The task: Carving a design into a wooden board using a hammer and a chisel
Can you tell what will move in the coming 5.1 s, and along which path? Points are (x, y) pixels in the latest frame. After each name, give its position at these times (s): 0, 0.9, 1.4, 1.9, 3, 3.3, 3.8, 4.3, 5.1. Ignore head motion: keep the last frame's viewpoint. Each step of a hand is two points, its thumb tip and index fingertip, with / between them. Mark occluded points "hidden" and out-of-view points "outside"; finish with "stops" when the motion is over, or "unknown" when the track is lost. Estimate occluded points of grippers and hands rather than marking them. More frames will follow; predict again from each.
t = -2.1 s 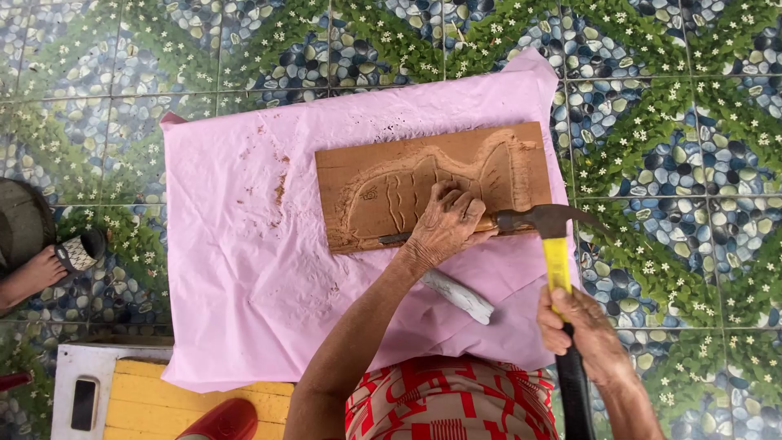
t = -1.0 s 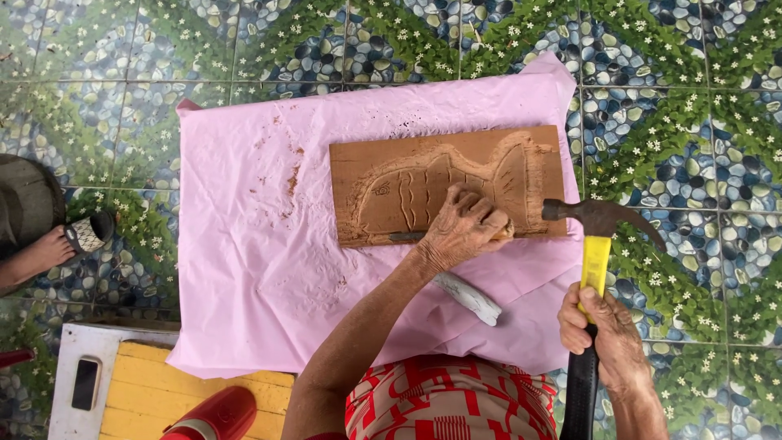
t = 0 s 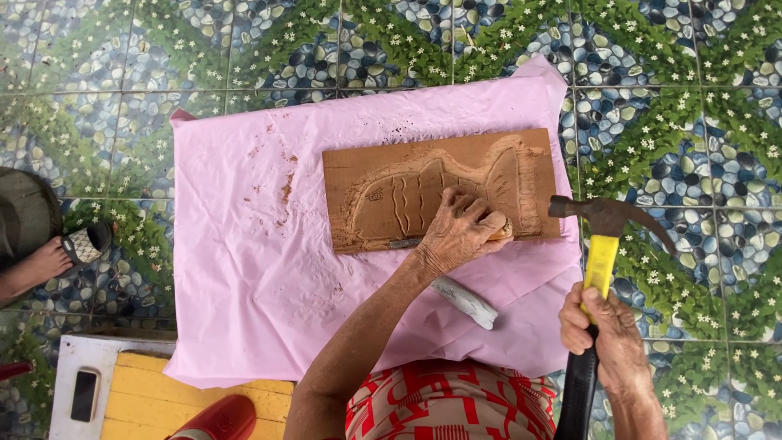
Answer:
claw hammer with yellow and black handle: (596, 286) (579, 288) (558, 284) (577, 280) (557, 272) (528, 256) (505, 243) (497, 240) (498, 241)
wooden-handled chisel: (451, 236) (445, 233) (439, 235) (437, 236) (420, 223) (331, 261) (338, 268) (337, 269) (304, 415)
left hand: (505, 225)/(496, 221) (505, 225)/(487, 213) (504, 230)/(477, 217) (492, 221)/(478, 219) (473, 206)/(460, 203) (381, 228)/(358, 230) (371, 254)/(358, 243) (371, 246)/(359, 247) (341, 386)/(320, 408)
right hand: (588, 292)/(571, 303) (574, 296)/(559, 302) (558, 297)/(543, 309) (577, 289)/(558, 299) (545, 281)/(542, 291) (514, 261)/(513, 265) (490, 244)/(489, 250) (482, 239)/(483, 246) (480, 241)/(490, 252)

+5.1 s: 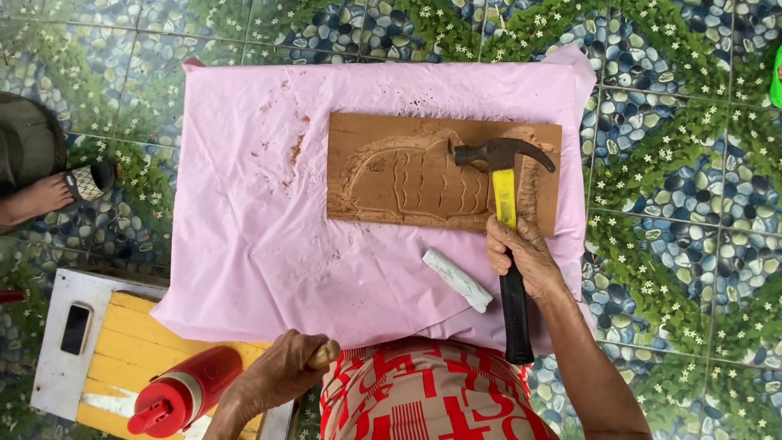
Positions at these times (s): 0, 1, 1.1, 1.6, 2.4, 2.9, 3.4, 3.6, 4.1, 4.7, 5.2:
claw hammer with yellow and black handle: (507, 227) (547, 226) (545, 220) (576, 172) (516, 248) (514, 246) (514, 247) (513, 246) (530, 260) (509, 272) (512, 275)
wooden-handled chisel: (293, 370) (325, 174) (324, 174) (346, 196) (432, 262) (462, 259) (455, 240) (453, 239) (372, 217) (456, 255) (451, 252)
wooden board with carved fish: (444, 174) (440, 173) (439, 172) (457, 172) (467, 168) stops
left hand: (332, 348)/(309, 366) (343, 177)/(337, 167) (341, 175)/(337, 169) (365, 202)/(359, 194) (489, 272)/(471, 260) (514, 270)/(506, 249) (502, 236)/(490, 233) (494, 242)/(487, 242) (407, 191)/(392, 211) (497, 267)/(486, 259) (499, 256)/(485, 251)
right hand: (488, 224)/(497, 237) (527, 212)/(541, 199) (526, 206)/(532, 203) (558, 164)/(565, 177) (506, 241)/(496, 253) (503, 258)/(500, 240) (508, 242)/(498, 246) (507, 239)/(496, 247) (519, 254)/(513, 260) (500, 278)/(497, 287) (500, 277)/(498, 289)

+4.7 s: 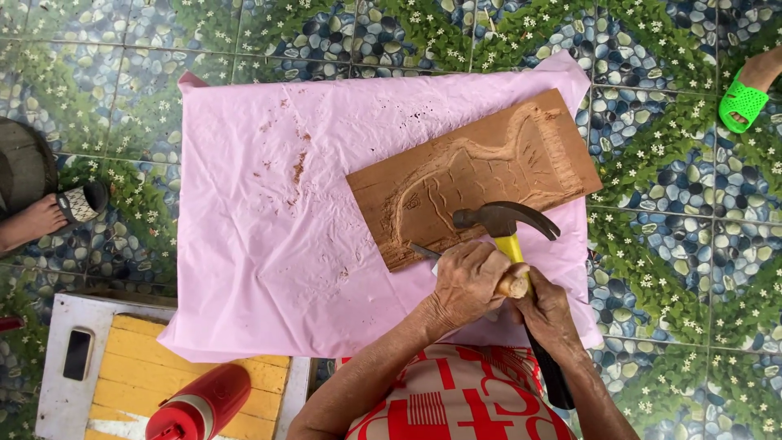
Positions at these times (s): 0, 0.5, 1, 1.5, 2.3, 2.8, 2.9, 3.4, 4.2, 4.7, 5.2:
claw hammer with yellow and black handle: (520, 279) (523, 282) (525, 286) (528, 289) (527, 291) (560, 297) (544, 294) (554, 283) (536, 257) stops
wooden-handled chisel: (470, 268) (462, 262) (397, 204) (407, 207) (414, 219) (429, 230) (426, 232) (414, 232) (374, 285) stops
gray and blue rolled sandpaper: (486, 312) (486, 312) (486, 312) (486, 312) (486, 312) (486, 312) (486, 312) (486, 312) (486, 312) (481, 284) (462, 188)
left hand: (514, 279)/(501, 270) (511, 264)/(496, 260) (414, 209)/(419, 201) (428, 211)/(425, 194) (441, 226)/(427, 211) (452, 235)/(443, 227) (453, 234)/(446, 226) (443, 235)/(432, 240) (411, 277)/(402, 238) (407, 291)/(400, 239) (410, 289)/(401, 238)
right hand: (512, 286)/(508, 294) (512, 285)/(509, 296) (511, 287)/(507, 290) (515, 290)/(510, 292) (511, 292)/(507, 292) (542, 308)/(544, 278) (524, 306)/(567, 324) (535, 294)/(526, 283) (520, 258)/(544, 233) (466, 300)/(467, 273) (447, 187)/(443, 181)

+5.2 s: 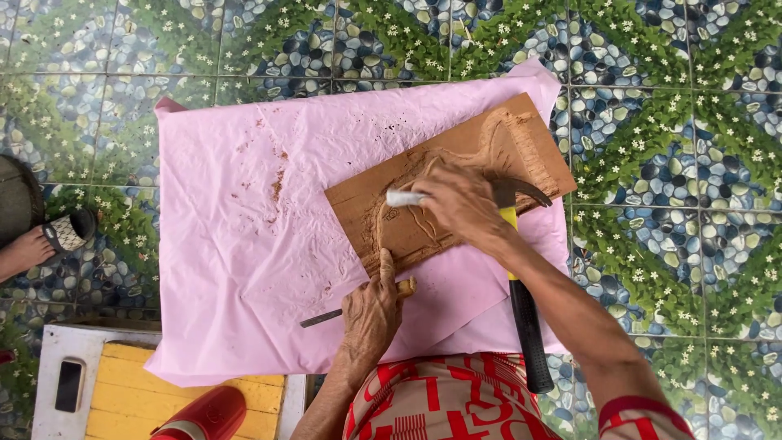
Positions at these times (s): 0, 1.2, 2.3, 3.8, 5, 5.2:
wooden-handled chisel: (359, 304) (360, 305) (363, 305) (369, 293) (383, 278) (386, 275)
gray and blue rolled sandpaper: (423, 199) (418, 169) (415, 174) (401, 181) (407, 174) (416, 168)
left hand: (395, 301)/(382, 250) (391, 300)/(383, 250) (397, 295)/(383, 250) (404, 287)/(391, 242) (409, 265)/(397, 232) (409, 263)/(399, 230)
right hand: (423, 197)/(418, 191) (412, 166)/(416, 168) (406, 168)/(411, 164) (409, 186)/(406, 188) (430, 187)/(414, 181) (434, 177)/(424, 174)

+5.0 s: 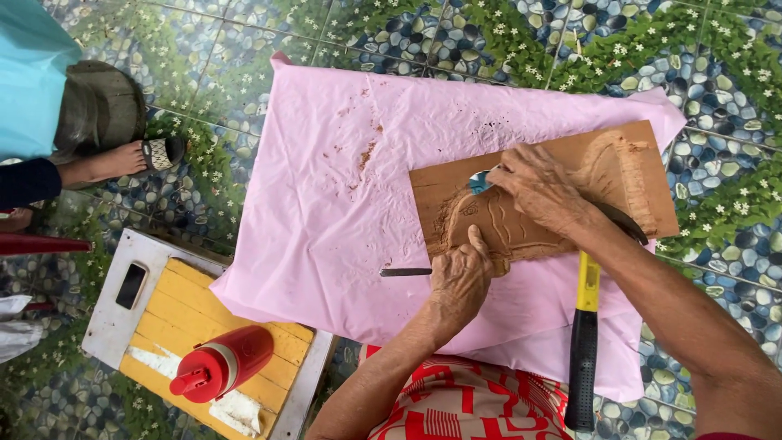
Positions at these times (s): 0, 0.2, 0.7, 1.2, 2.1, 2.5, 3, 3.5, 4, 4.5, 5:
gray and blue rolled sandpaper: (501, 175) (512, 172) (517, 170) (519, 170) (514, 171) (514, 168) (536, 159) (542, 149) (546, 151) (555, 163) (566, 171)
right hand: (517, 194)/(504, 184) (524, 185)/(515, 180) (531, 177)/(521, 181) (533, 186)/(520, 180) (522, 175)/(502, 161) (525, 184)/(512, 175) (545, 166)/(533, 166) (544, 152)/(544, 153) (549, 153)/(546, 155) (552, 171)/(549, 170) (572, 180)/(564, 185)

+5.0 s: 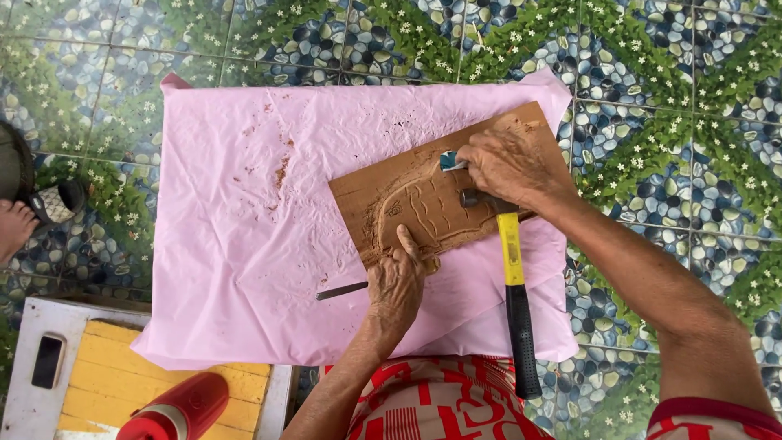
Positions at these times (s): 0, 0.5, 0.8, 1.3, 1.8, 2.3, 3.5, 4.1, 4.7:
wooden-handled chisel: (379, 281) (373, 279) (373, 276) (371, 278) (370, 280) (369, 280) (370, 297) (367, 302) (365, 305)
gray and blue rolled sandpaper: (472, 159) (487, 157) (488, 153) (501, 142) (530, 104) (541, 152) (449, 174) (377, 207) (370, 221)
left hand: (406, 266)/(400, 229) (404, 266)/(397, 228) (404, 259)/(398, 225) (405, 260)/(397, 225) (413, 263)/(398, 227) (403, 273)/(398, 228) (413, 288)/(400, 239) (403, 299)/(397, 245) (405, 297)/(397, 248)
right hand: (478, 167)/(472, 172) (492, 161)/(488, 165) (500, 173)/(488, 160) (514, 149)/(493, 151) (534, 97)/(534, 106) (540, 156)/(538, 144) (455, 173)/(442, 176) (370, 214)/(373, 220) (369, 221)/(371, 226)

